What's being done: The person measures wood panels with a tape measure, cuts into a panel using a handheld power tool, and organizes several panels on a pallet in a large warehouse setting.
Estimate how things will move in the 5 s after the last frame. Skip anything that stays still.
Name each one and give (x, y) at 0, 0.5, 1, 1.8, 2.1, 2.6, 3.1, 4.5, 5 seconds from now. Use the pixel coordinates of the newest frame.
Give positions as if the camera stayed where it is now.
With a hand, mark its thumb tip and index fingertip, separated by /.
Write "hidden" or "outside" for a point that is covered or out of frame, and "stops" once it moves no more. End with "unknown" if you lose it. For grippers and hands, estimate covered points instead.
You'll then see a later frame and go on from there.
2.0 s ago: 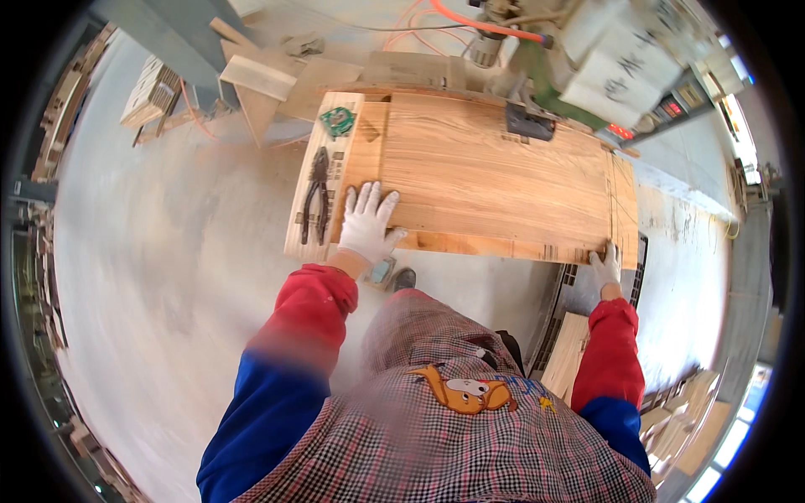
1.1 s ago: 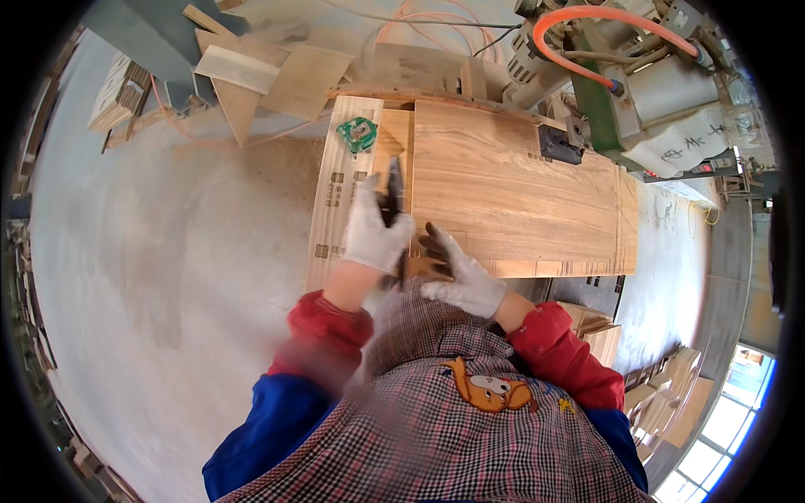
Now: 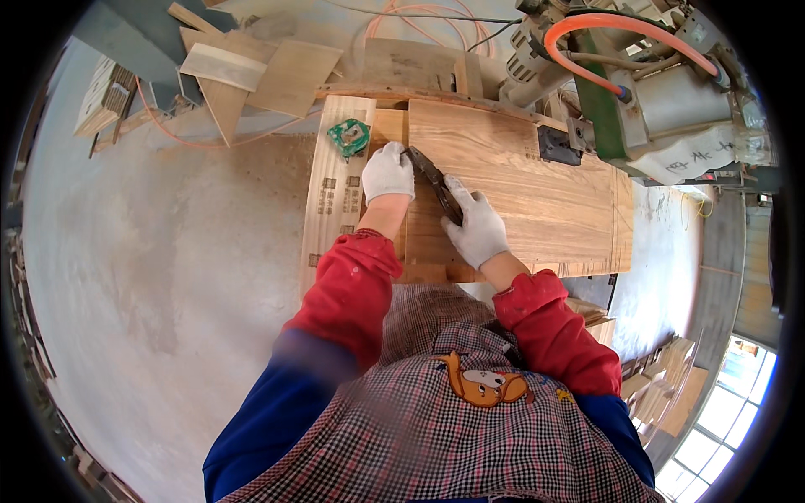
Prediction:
black pliers: (435, 182) (437, 181) (437, 179) (357, 227) (348, 231) (330, 240) stops
green tape measure: (350, 137) (350, 137) (350, 137) (353, 135) (355, 131) (415, 171) (470, 274) (594, 294) (618, 246)
left hand: (404, 154)/(400, 152) (404, 154)/(401, 154) (403, 155)/(400, 154) (354, 153)/(348, 121) (353, 148)/(346, 116) (414, 206)/(405, 137) (461, 262)/(458, 254) (515, 266)/(507, 260) (503, 197)/(496, 199)
right hand: (449, 220)/(452, 177) (452, 217)/(454, 176) (453, 216)/(455, 175) (349, 269)/(364, 223) (348, 284)/(362, 227) (449, 228)/(442, 188) (466, 292)/(481, 222) (587, 301)/(588, 283) (615, 247)/(612, 243)

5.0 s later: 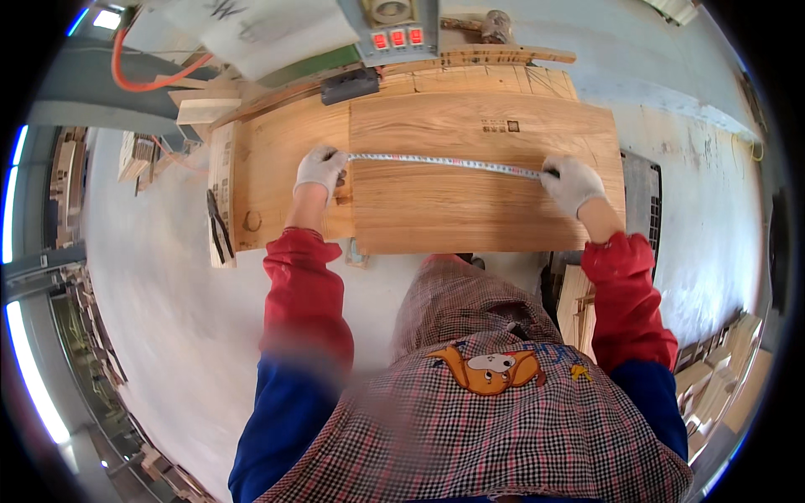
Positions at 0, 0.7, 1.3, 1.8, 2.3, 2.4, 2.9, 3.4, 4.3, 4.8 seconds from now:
green tape measure: (552, 175) (538, 149) (531, 155) (531, 157) (530, 156) (530, 156) (531, 156) (532, 155) (548, 120) (603, 205)
wood panel with stamped logo: (484, 174) (484, 174) (484, 174) (484, 174) (484, 174) (484, 174) (484, 174) (484, 174) (472, 200) (502, 203)
left hand: (345, 155)/(346, 158) (343, 144)/(339, 151) (341, 147)/(337, 153) (340, 149)/(336, 154) (341, 148)/(336, 154) (340, 148)/(335, 155) (340, 148)/(335, 155) (341, 148)/(337, 153) (453, 272)/(451, 248) (461, 271)/(463, 256)
right hand: (546, 177)/(546, 174) (539, 142)/(546, 148) (543, 146)/(545, 152) (542, 143)/(547, 151) (542, 140)/(549, 149) (542, 139)/(549, 149) (542, 141)/(549, 150) (543, 140)/(549, 148) (554, 118)/(551, 120) (600, 205)/(595, 202)

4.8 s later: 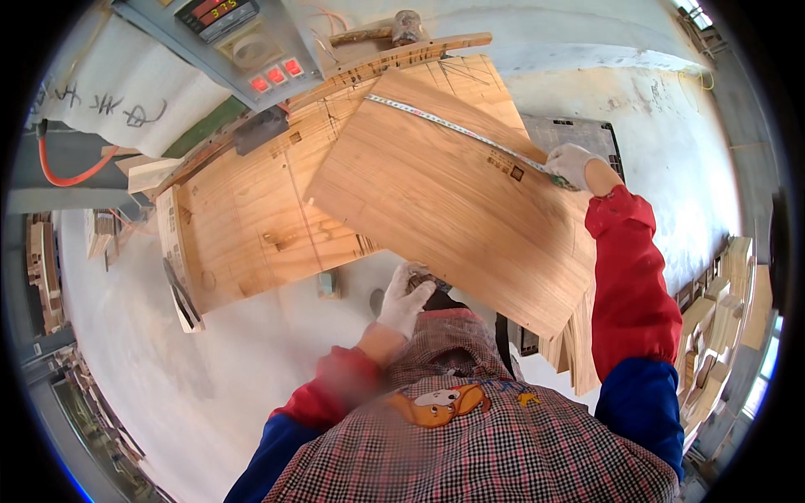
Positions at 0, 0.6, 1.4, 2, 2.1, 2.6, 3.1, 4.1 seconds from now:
green tape measure: (562, 179) (540, 299) (350, 346) (386, 336) (366, 321) (360, 257) (372, 235) (379, 231)
wood panel with stamped logo: (459, 201) (481, 223) (345, 245) (319, 222) stops
left hand: (427, 285)/(425, 270) (432, 333)/(438, 322) (304, 337)/(272, 312) (272, 312)/(255, 291) (266, 310)/(252, 293) (249, 294)/(250, 291) (245, 293)/(245, 295) (244, 297)/(242, 295)
right hand: (558, 180)/(553, 177) (560, 253)/(554, 261) (404, 297)/(393, 298) (444, 301)/(450, 298) (429, 287)/(435, 284) (408, 231)/(421, 227) (399, 223)/(414, 222) (398, 223)/(411, 220)

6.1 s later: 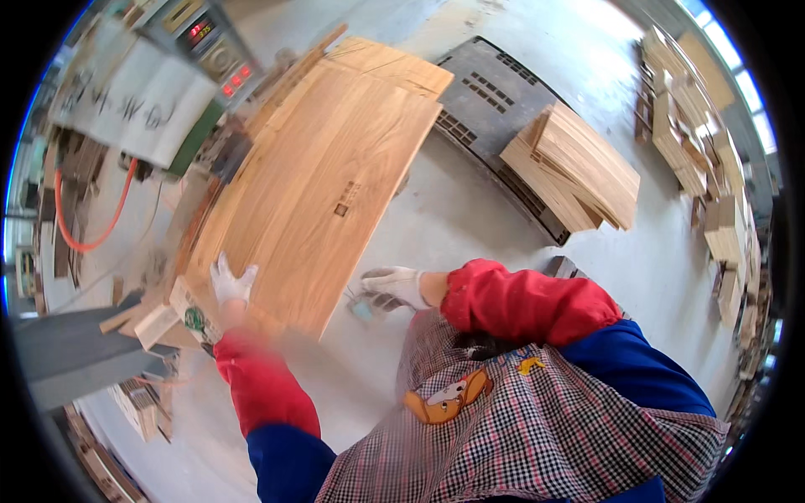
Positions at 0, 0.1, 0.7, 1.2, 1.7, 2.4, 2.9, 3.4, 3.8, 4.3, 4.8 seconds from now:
wood panel with stamped logo: (321, 201) (318, 195) (469, 194) (598, 219) (554, 278) (603, 400) (578, 390) (580, 387) (569, 397) (572, 386) (574, 370)
small stack of wood panels: hidden hidden (608, 397) (608, 397) (608, 397) (608, 397) (608, 397) (598, 398) (588, 404) (593, 393) (601, 386)
left hand: (250, 268)/(217, 251) (251, 268)/(217, 251) (385, 258)/(380, 254) (595, 203)/(598, 186) (604, 236)/(624, 232) (534, 284)/(546, 278) (550, 336)/(559, 323) (557, 349)/(565, 326) (538, 360)/(543, 342) (560, 316)/(563, 302) (577, 296)/(572, 290)
right hand: (365, 281)/(363, 283) (358, 276)/(355, 278) (549, 255)/(537, 248) (627, 323)/(661, 313) (564, 339)/(566, 334) (592, 435)/(578, 435) (554, 431)/(546, 440) (545, 414)/(532, 417) (530, 423)/(519, 436) (531, 397)/(522, 402) (565, 406)/(556, 409)

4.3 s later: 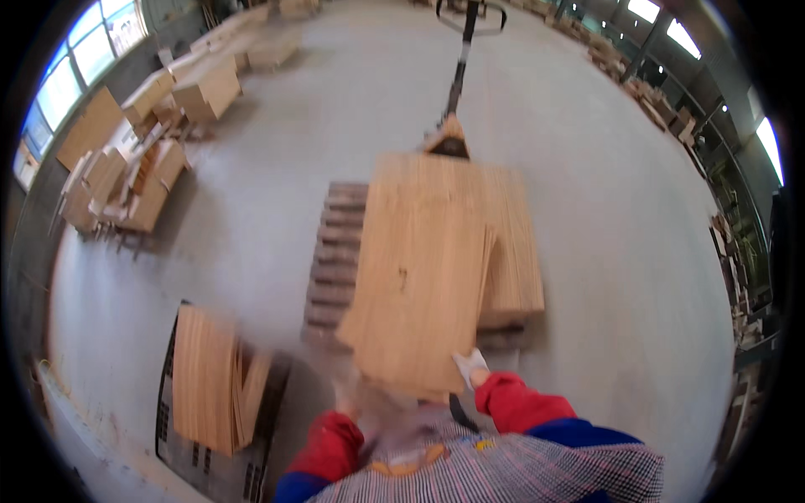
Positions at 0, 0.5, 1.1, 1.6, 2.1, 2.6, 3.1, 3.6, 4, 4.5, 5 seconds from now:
wood panel with stamped logo: (421, 296) (405, 311) (413, 303) (419, 326) (410, 284) (413, 302) (418, 312) (418, 307) (409, 317) (431, 319) (428, 318)
small stack of wood panels: (421, 302) (411, 312) (420, 298) (419, 314) (403, 257) (405, 284) (404, 297) (406, 293) (402, 296) (439, 293) (439, 295)
left hand: (360, 375)/(344, 368) (333, 367)/(329, 367) (338, 347)/(330, 345) (335, 337)/(326, 338) (313, 316)/(300, 302) (325, 327)/(298, 302) (317, 313)/(310, 308) (329, 320)/(305, 303) (307, 329)/(293, 310) (286, 345)/(274, 332) (289, 344)/(278, 332)
right hand: (453, 359)/(461, 356) (450, 338)/(456, 338) (482, 247)/(492, 249) (500, 292)/(499, 290) (522, 256)/(515, 248) (526, 268)/(518, 256) (521, 273)/(517, 258) (531, 269)/(527, 260) (515, 274)/(513, 255) (505, 282)/(503, 263) (500, 291)/(499, 268)

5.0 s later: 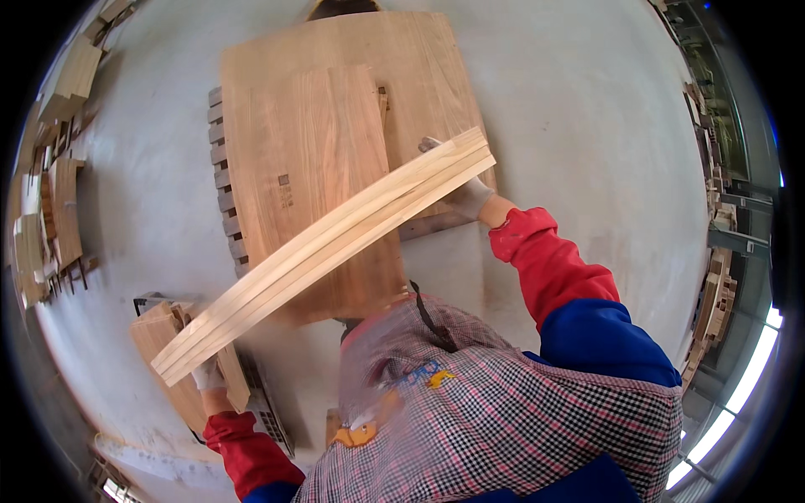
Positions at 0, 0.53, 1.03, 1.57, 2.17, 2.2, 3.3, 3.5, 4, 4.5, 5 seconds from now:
wood panel with stamped logo: (333, 255) (314, 268) (295, 321) (192, 363) (129, 276) (128, 272) (80, 289) (73, 315) (81, 381) (109, 439) (151, 475)
small stack of wood panels: (327, 243) (308, 257) (295, 321) (192, 363) (129, 276) (128, 272) (80, 289) (73, 315) (81, 381) (109, 439) (151, 475)
left hand: (208, 339)/(195, 328) (202, 327)/(193, 311) (227, 371)/(233, 366) (188, 424)/(194, 417) (117, 346)/(131, 350) (116, 341)/(130, 345) (98, 358)/(112, 357) (93, 371)/(103, 368) (116, 412)/(123, 406) (141, 459)/(145, 453) (167, 475)/(170, 466)
right hand: (427, 190)/(421, 155) (444, 159)/(438, 139) (390, 207)/(400, 215) (184, 245)/(205, 241) (145, 121)/(151, 118) (142, 121)/(149, 119) (48, 195)/(53, 195) (33, 238)/(37, 238) (48, 364)/(51, 357) (79, 433)/(80, 424) (143, 492)/(142, 484)

